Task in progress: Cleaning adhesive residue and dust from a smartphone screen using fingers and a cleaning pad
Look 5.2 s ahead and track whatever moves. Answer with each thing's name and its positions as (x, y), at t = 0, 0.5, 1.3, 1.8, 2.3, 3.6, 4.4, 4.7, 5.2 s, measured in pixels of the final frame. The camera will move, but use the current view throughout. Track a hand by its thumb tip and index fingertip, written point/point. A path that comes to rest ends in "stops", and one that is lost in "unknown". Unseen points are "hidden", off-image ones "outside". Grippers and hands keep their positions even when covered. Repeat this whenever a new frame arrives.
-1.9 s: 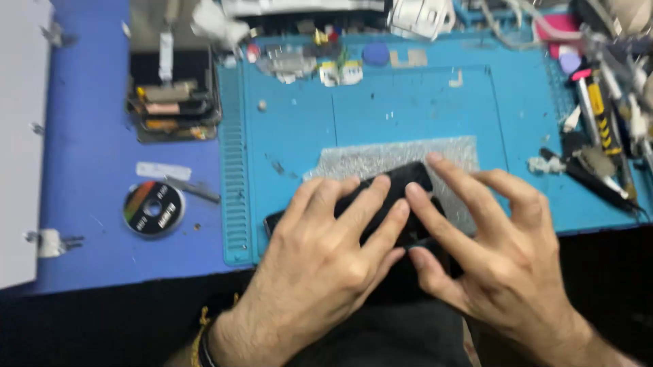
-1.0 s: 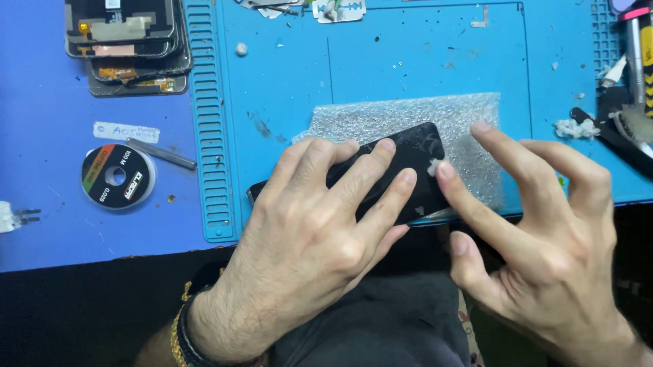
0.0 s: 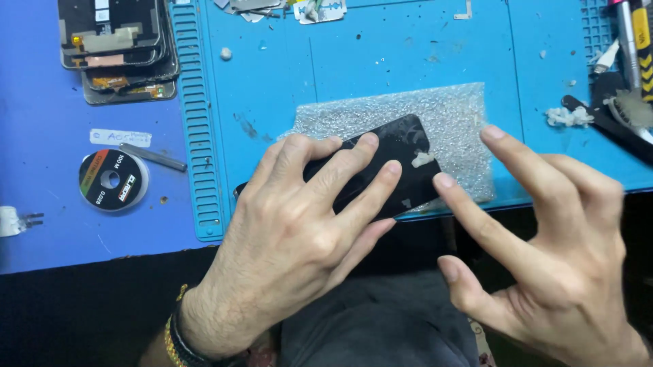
small gray-white adhesive wad: (421, 159) hidden hidden (407, 151) (419, 164) (420, 138) (412, 129) (423, 138) (421, 138)
right hand: (441, 251)/(437, 175) (407, 207)/(409, 138) (408, 202)/(412, 139) (413, 208)/(414, 144) (421, 212)/(423, 152) (421, 214)/(427, 141) (417, 188)/(420, 121) (453, 213)/(451, 135) (414, 201)/(420, 131)

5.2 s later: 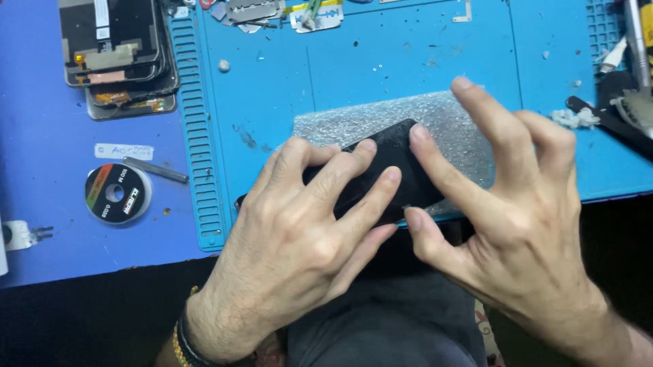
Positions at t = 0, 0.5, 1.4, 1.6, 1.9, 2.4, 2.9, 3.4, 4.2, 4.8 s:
small gray-white adhesive wad: (417, 148) (415, 148) (419, 166) (416, 163) (417, 163) (421, 162) hidden hidden (423, 165) (424, 169)
left hand: (394, 223)/(390, 168) (392, 224)/(391, 174) (394, 224)/(392, 175) (393, 225)/(393, 177) (393, 227)/(394, 180) (392, 226)/(392, 178) (394, 224)/(396, 176) stops
right hand: (412, 210)/(416, 141) (415, 198)/(423, 136) (433, 220)/(424, 159) (425, 218)/(418, 158) (429, 220)/(419, 160) (439, 220)/(423, 160) (429, 208)/(417, 146) (428, 211)/(415, 150) (427, 222)/(426, 152) (428, 226)/(424, 161)

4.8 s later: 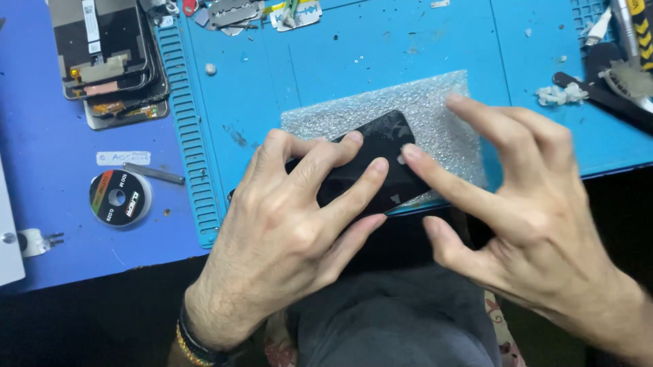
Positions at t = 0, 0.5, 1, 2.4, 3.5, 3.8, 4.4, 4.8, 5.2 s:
small gray-white adhesive wad: (403, 158) hidden hidden (402, 159) (396, 161) (392, 160) (386, 135) (372, 143) (369, 143)
left hand: (382, 214)/(379, 166) (382, 212)/(377, 165) (382, 212)/(377, 167) (381, 212)/(376, 165) (379, 215)/(372, 167) (376, 217)/(367, 165) (375, 219)/(362, 163) stops
right hand: (413, 214)/(402, 150) (404, 218)/(397, 150) (405, 214)/(396, 147) (424, 214)/(404, 151) (423, 229)/(402, 158) (404, 219)/(392, 146) (408, 213)/(401, 130) (391, 206)/(375, 130) (388, 204)/(371, 131)

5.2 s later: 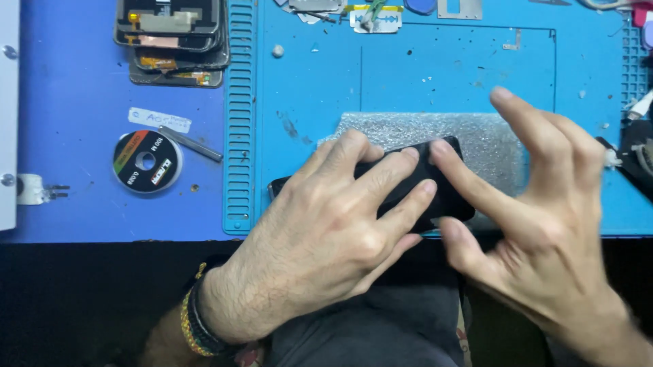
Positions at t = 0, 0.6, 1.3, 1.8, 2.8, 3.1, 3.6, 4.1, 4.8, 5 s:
small gray-white adhesive wad: (432, 159) (429, 161) (437, 171) (438, 158) (424, 151) (425, 153) (427, 156) (428, 160) hidden hidden
left hand: (422, 232)/(428, 177) (419, 235)/(426, 175) (421, 238)/(430, 177) (421, 234)/(432, 180) (422, 231)/(427, 178) (426, 224)/(417, 186) (417, 237)/(421, 180) (413, 242)/(422, 174) (404, 216)/(420, 173) (404, 217)/(414, 180)
right hand: (439, 223)/(435, 148) (446, 224)/(442, 156) (446, 240)/(441, 169) (444, 218)/(447, 150) (430, 209)/(430, 138) (425, 199)/(422, 127) (439, 213)/(424, 147) (448, 226)/(436, 159) (437, 206)/(418, 150) (426, 197)/(410, 142)

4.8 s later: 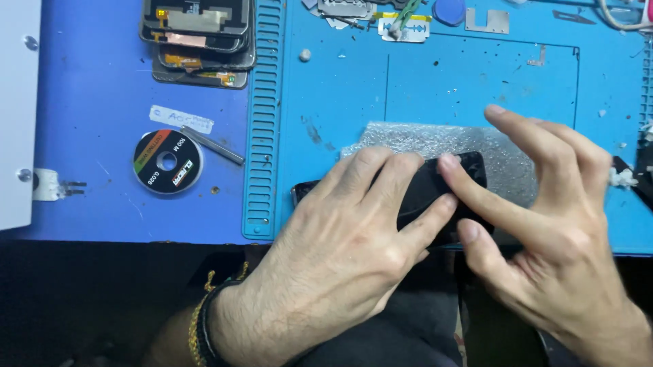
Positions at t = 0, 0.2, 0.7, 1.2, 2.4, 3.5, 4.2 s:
left hand: (428, 230)/(447, 188) (429, 231)/(440, 195) (434, 241)/(445, 194) (432, 244)/(448, 193) (430, 251)/(454, 190) (431, 242)/(449, 190) (427, 240)/(444, 192)
right hand: (460, 220)/(441, 164) (449, 211)/(433, 156) (457, 221)/(442, 161) (466, 229)/(444, 165) (472, 235)/(453, 171) (483, 228)/(450, 172) (467, 227)/(439, 164)

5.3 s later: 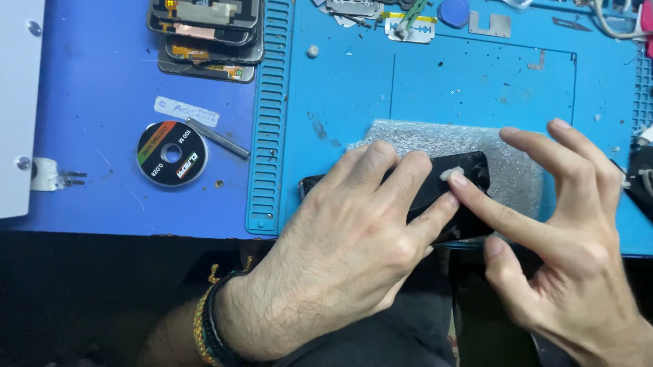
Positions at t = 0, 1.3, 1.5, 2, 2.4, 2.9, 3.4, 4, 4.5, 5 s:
small gray-white adhesive wad: (451, 173) (464, 170) (453, 163) (467, 173) (464, 169) (459, 164) (458, 163) (460, 169) (463, 170) (466, 167)
left hand: (416, 229)/(445, 188) (432, 246)/(457, 188) (429, 248)/(456, 187) (430, 245)/(461, 189) (431, 242)/(456, 186) (434, 235)/(455, 186) (427, 233)/(454, 186) (430, 232)/(451, 185) (434, 238)/(455, 185) (430, 249)/(462, 187)
right hand: (487, 229)/(453, 177) (490, 220)/(473, 160) (479, 212)/(465, 155) (512, 226)/(512, 163) (470, 230)/(460, 159) (468, 222)/(464, 153) (477, 215)/(463, 156) (478, 211)/(465, 157) (478, 217)/(473, 159) (481, 212)/(474, 152)

